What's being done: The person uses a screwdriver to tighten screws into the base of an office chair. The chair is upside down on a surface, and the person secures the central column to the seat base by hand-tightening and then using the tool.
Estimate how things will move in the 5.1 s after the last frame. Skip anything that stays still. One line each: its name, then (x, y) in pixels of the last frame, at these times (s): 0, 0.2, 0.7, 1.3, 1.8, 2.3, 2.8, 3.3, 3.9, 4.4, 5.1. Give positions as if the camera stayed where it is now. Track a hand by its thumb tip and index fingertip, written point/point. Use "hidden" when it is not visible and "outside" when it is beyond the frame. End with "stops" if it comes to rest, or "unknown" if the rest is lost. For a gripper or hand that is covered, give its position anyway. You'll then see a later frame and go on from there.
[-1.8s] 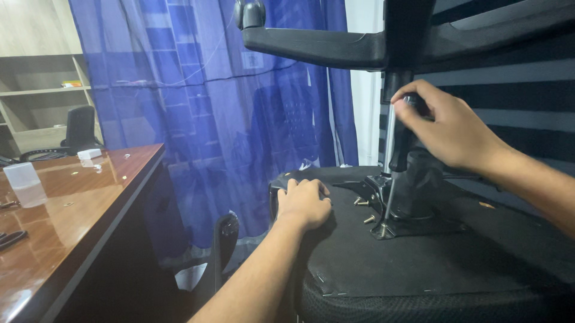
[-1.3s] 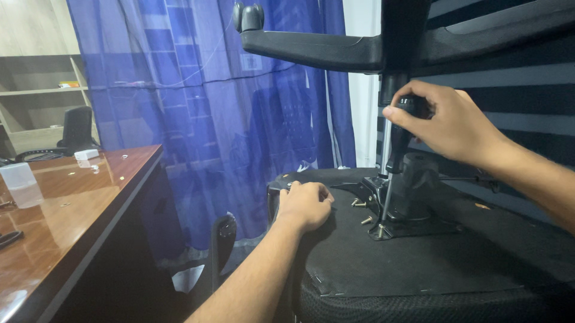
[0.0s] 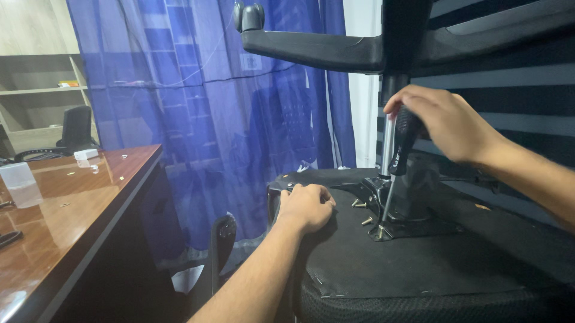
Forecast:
left hand: (330, 204)/(329, 206) (331, 205)/(330, 208) (331, 205)/(330, 207) (332, 203)/(331, 205) (332, 203)/(332, 205) (332, 202)/(331, 204) (330, 204)/(333, 207) (331, 204)/(332, 207) (342, 208)/(339, 207) stops
right hand: (400, 98)/(387, 110) (409, 109)/(387, 100) (406, 100)/(383, 103) (406, 97)/(384, 103) (395, 118)/(399, 119) (396, 113)/(397, 110) (407, 109)/(392, 106) (404, 102)/(383, 100) (409, 108)/(393, 103) (414, 100)/(399, 104) (411, 113)/(394, 110)

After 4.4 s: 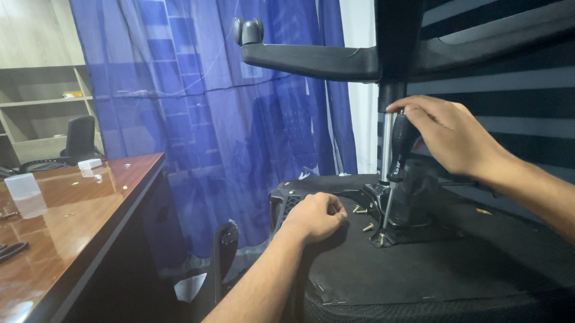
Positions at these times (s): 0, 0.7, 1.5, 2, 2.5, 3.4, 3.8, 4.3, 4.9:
right hand: (410, 108)/(395, 112) (407, 121)/(391, 118) (394, 128)/(392, 121) (407, 119)/(384, 108) (408, 110)/(383, 117) (404, 125)/(387, 117) (410, 111)/(389, 117) (401, 111)/(382, 118) (405, 107)/(385, 117)

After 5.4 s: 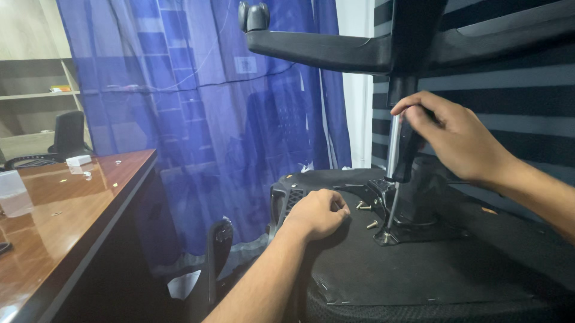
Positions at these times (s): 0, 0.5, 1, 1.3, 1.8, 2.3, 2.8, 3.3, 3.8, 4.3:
right hand: (412, 116)/(399, 122) (404, 122)/(402, 120) (403, 117)/(391, 113) (411, 108)/(396, 119) (413, 122)/(408, 125) (411, 123)/(413, 124) (411, 116)/(394, 111) (420, 109)/(393, 118) (412, 137)/(422, 140) (413, 124)/(400, 117)

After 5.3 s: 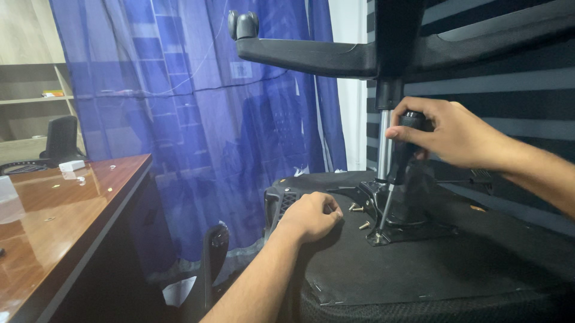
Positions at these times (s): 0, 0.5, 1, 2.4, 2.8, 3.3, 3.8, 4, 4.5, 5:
right hand: (384, 135)/(397, 134) (394, 126)/(380, 121) (413, 122)/(384, 118) (406, 126)/(380, 115) (401, 140)/(406, 142) (397, 129)/(390, 123) (406, 119)/(388, 122) (404, 130)/(407, 130) (404, 125)/(384, 120) (413, 115)/(384, 125)

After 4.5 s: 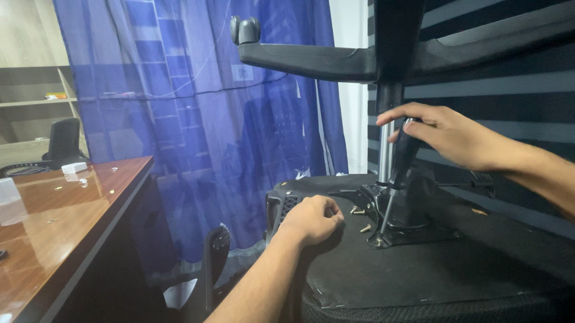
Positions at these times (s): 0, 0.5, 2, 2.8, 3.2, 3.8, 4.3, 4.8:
right hand: (405, 127)/(385, 123) (414, 117)/(385, 127) (415, 131)/(387, 121) (398, 134)/(389, 124) (410, 115)/(386, 122) (408, 117)/(398, 135) (394, 138)/(399, 133) (401, 131)/(392, 125)

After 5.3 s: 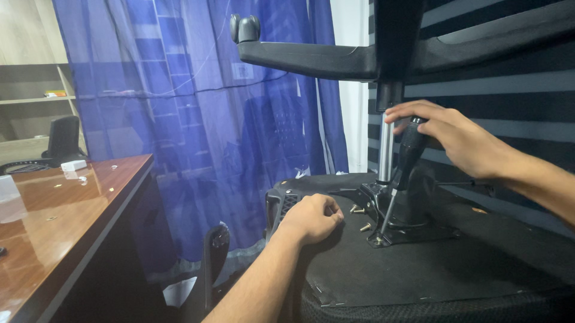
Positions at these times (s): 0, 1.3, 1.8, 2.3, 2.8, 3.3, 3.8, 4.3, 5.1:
right hand: (418, 122)/(389, 119) (408, 119)/(381, 118) (397, 130)/(395, 132) (402, 142)/(404, 137) (400, 138)/(402, 128) (405, 129)/(397, 126) (405, 126)/(382, 123) (403, 127)/(401, 139) (404, 127)/(381, 123)

